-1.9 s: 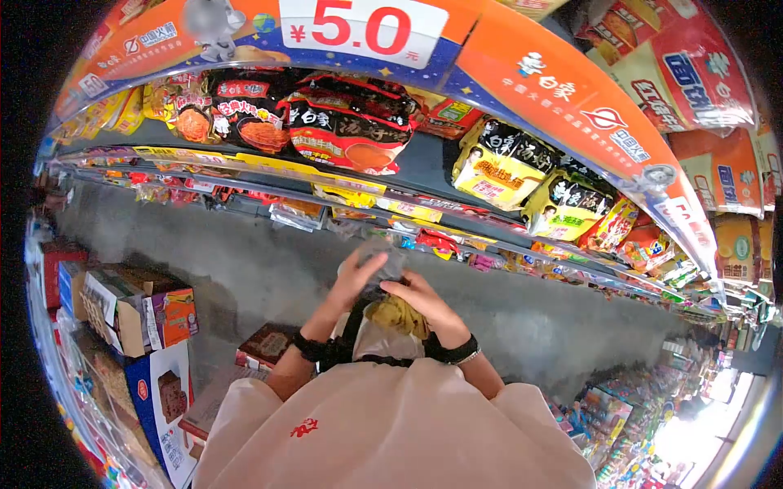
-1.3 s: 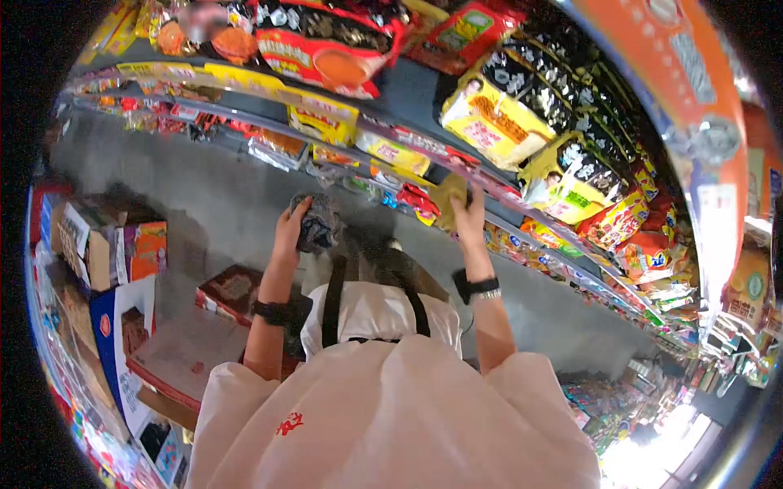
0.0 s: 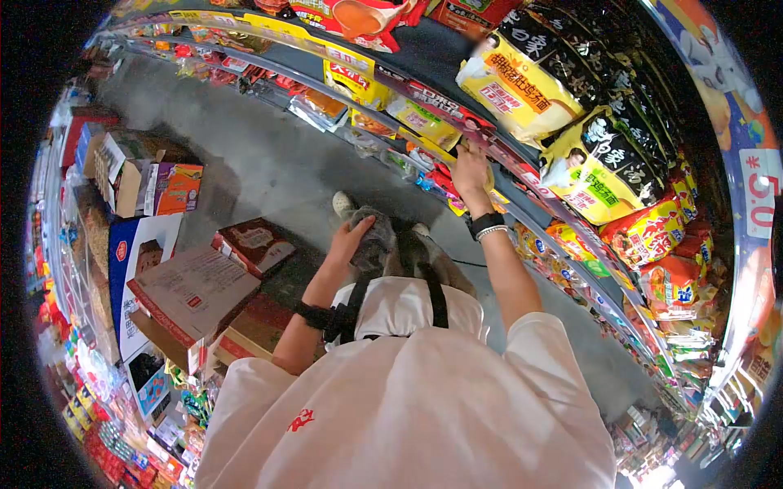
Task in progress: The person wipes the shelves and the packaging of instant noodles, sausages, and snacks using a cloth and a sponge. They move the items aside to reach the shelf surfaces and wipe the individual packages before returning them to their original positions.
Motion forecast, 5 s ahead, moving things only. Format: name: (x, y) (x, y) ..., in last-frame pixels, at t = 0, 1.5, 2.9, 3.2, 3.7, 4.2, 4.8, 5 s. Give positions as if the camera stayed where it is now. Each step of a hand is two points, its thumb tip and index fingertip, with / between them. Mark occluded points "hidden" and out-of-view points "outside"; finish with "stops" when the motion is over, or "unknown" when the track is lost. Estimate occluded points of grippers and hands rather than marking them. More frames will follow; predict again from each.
gray cloth: (373, 235) (390, 251) (399, 262) (400, 264) (404, 267) (412, 266) (385, 261) (376, 257)
olive-yellow cloth: (477, 174) (519, 224) (530, 231) (532, 218) (496, 211) (533, 234) (468, 195) (463, 187)
left hand: (373, 216)/(368, 222) (393, 230)/(389, 235) (399, 242)/(399, 241) (399, 244)/(400, 243) (406, 250)/(397, 248) (417, 248)/(408, 245) (381, 241)/(380, 241) (369, 237)/(372, 239)
right hand: (456, 162)/(457, 149) (525, 228)/(537, 205) (535, 232)/(551, 211) (514, 219)/(521, 202) (499, 204)/(505, 184) (534, 234)/(544, 215) (475, 187)/(471, 166) (469, 181)/(465, 156)

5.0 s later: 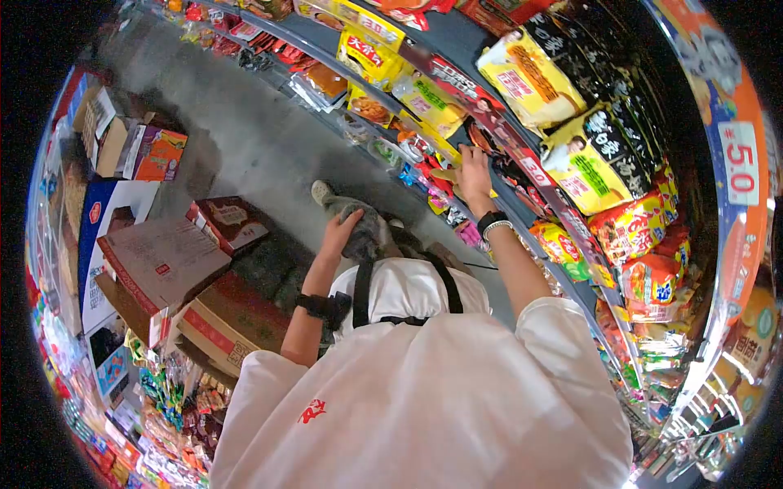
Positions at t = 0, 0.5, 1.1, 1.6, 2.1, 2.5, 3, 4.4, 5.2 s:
gray cloth: (363, 232) (349, 207) (366, 224) (358, 226) (360, 224) (364, 228) (355, 221) (312, 36) (295, 20)
olive-yellow cloth: (455, 175) (464, 183) (498, 222) (508, 235) (503, 226) (505, 230) (507, 237) (373, 265) (389, 271)
left hand: (360, 210)/(360, 214) (347, 184)/(347, 191) (365, 204)/(366, 207) (361, 205)/(361, 211) (357, 202)/(356, 213) (363, 212)/(358, 222) (354, 202)/(352, 209) (320, 54)/(327, 34) (294, 33)/(301, 18)
right hand: (462, 170)/(462, 146) (471, 178)/(475, 162) (506, 219)/(512, 203) (517, 230)/(522, 213) (508, 214)/(510, 195) (515, 227)/(520, 208) (521, 232)/(526, 215) (381, 273)/(389, 262) (392, 277)/(402, 270)

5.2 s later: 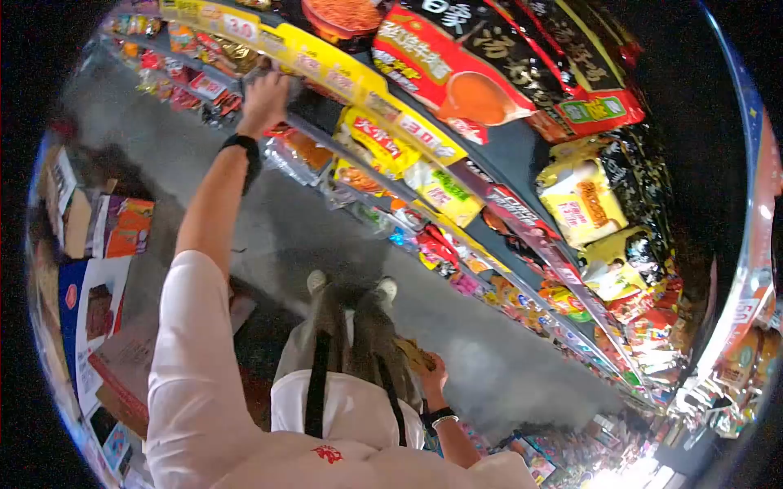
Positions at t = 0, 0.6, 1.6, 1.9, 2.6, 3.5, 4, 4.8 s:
gray cloth: (275, 83) (305, 104) (322, 125) (322, 151) (415, 224) (382, 192) (423, 219) (399, 207)
olive-yellow cloth: (415, 357) (376, 287) (419, 292) (420, 291) (421, 295) (438, 315) (425, 296) (438, 311)
left hand: (276, 100)/(283, 81) (305, 124)/(316, 95) (328, 137)/(310, 118) (343, 161)/(323, 143) (434, 230)/(421, 220) (403, 192)/(386, 185) (440, 226)/(415, 216) (404, 198)/(394, 197)
right hand: (419, 363)/(426, 354) (388, 296)/(394, 286) (428, 299)/(433, 290) (428, 294)/(433, 284) (437, 300)/(437, 293) (441, 310)/(445, 309) (450, 291)/(445, 293) (444, 310)/(449, 308)

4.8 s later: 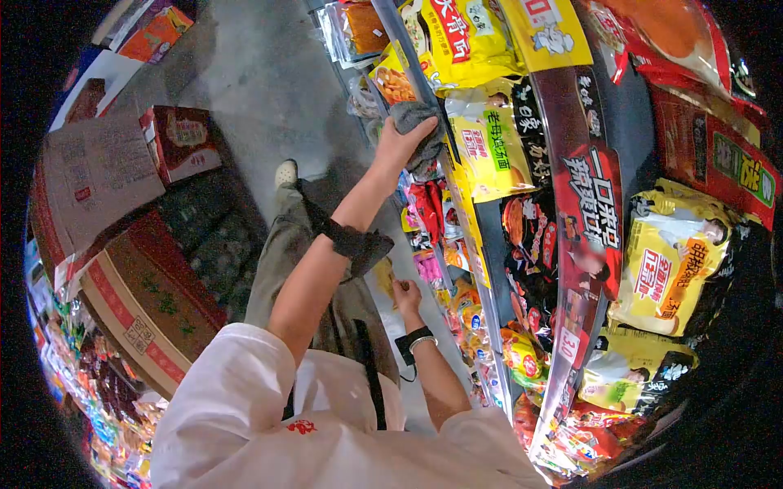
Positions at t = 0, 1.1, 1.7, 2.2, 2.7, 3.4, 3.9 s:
gray cloth: (418, 131) (413, 130) (429, 126) (419, 122) (372, 2) outside outside
olive-yellow cloth: (385, 278) (388, 276) (378, 281) (385, 278) (365, 240) (348, 195) (348, 207)
left hand: (433, 122)/(420, 118) (409, 106)/(406, 104) (435, 140)/(419, 115) (422, 118)/(403, 107) (376, 2)/(357, 5) outside outside
right hand: (392, 281)/(399, 282) (393, 280)/(401, 281) (382, 278)/(389, 281) (388, 271)/(396, 274) (368, 237)/(378, 241) (353, 196)/(360, 203) (360, 211)/(370, 218)

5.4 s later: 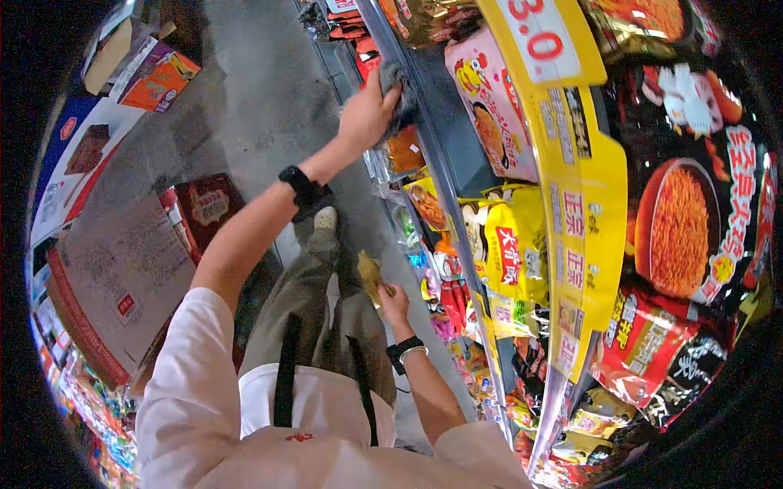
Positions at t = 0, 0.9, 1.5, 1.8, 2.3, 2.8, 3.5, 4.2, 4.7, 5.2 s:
gray cloth: (396, 95) (419, 375) (479, 466) (486, 453) (466, 437) (464, 427) (459, 433) stops
olive-yellow cloth: (371, 276) (453, 398) (491, 457) (496, 451) (528, 446) (526, 460) (522, 446) (518, 451) (496, 481) (486, 467)
left hand: (397, 87)/(378, 78) (430, 361)/(432, 349) (485, 466)/(490, 456) (489, 457)/(490, 444) (478, 437)/(476, 421) (476, 428)/(475, 411) (471, 432)/(465, 418) (477, 439)/(473, 421) (470, 437)/(464, 421) (468, 438)/(463, 427)
right hand: (379, 285)/(386, 286) (469, 393)/(460, 391) (499, 462)/(500, 444) (505, 453)/(504, 441) (541, 449)/(540, 435) (534, 465)/(537, 454) (536, 455)/(539, 444) (524, 451)/(527, 446) outside/(488, 478) (485, 475)/(486, 459)

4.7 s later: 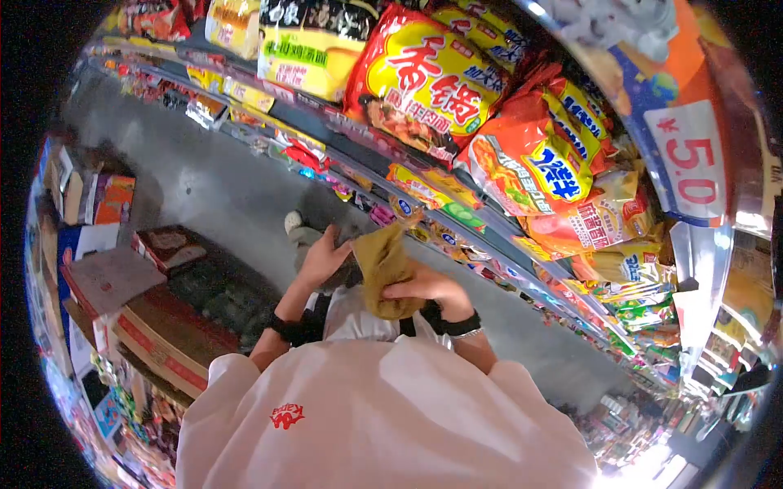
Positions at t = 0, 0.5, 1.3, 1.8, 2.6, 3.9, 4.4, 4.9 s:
gray cloth: (346, 254) (338, 243) (343, 176) (318, 162) (313, 156) (322, 162) stops
olive-yellow cloth: (387, 269) (383, 267) (408, 286) (388, 264) (332, 170) (362, 186) (411, 221) (405, 214)
left hand: (350, 241)/(335, 227) (341, 241)/(332, 233) (342, 172)/(333, 176) (327, 151)/(316, 161) (324, 156)/(309, 158) (326, 151)/(318, 150) stops
right hand: (384, 294)/(368, 271) (384, 279)/(378, 255) (401, 281)/(402, 282) (379, 262)/(381, 262) (325, 185)/(339, 167) (353, 201)/(372, 179) (408, 230)/(427, 207) (409, 228)/(426, 214)

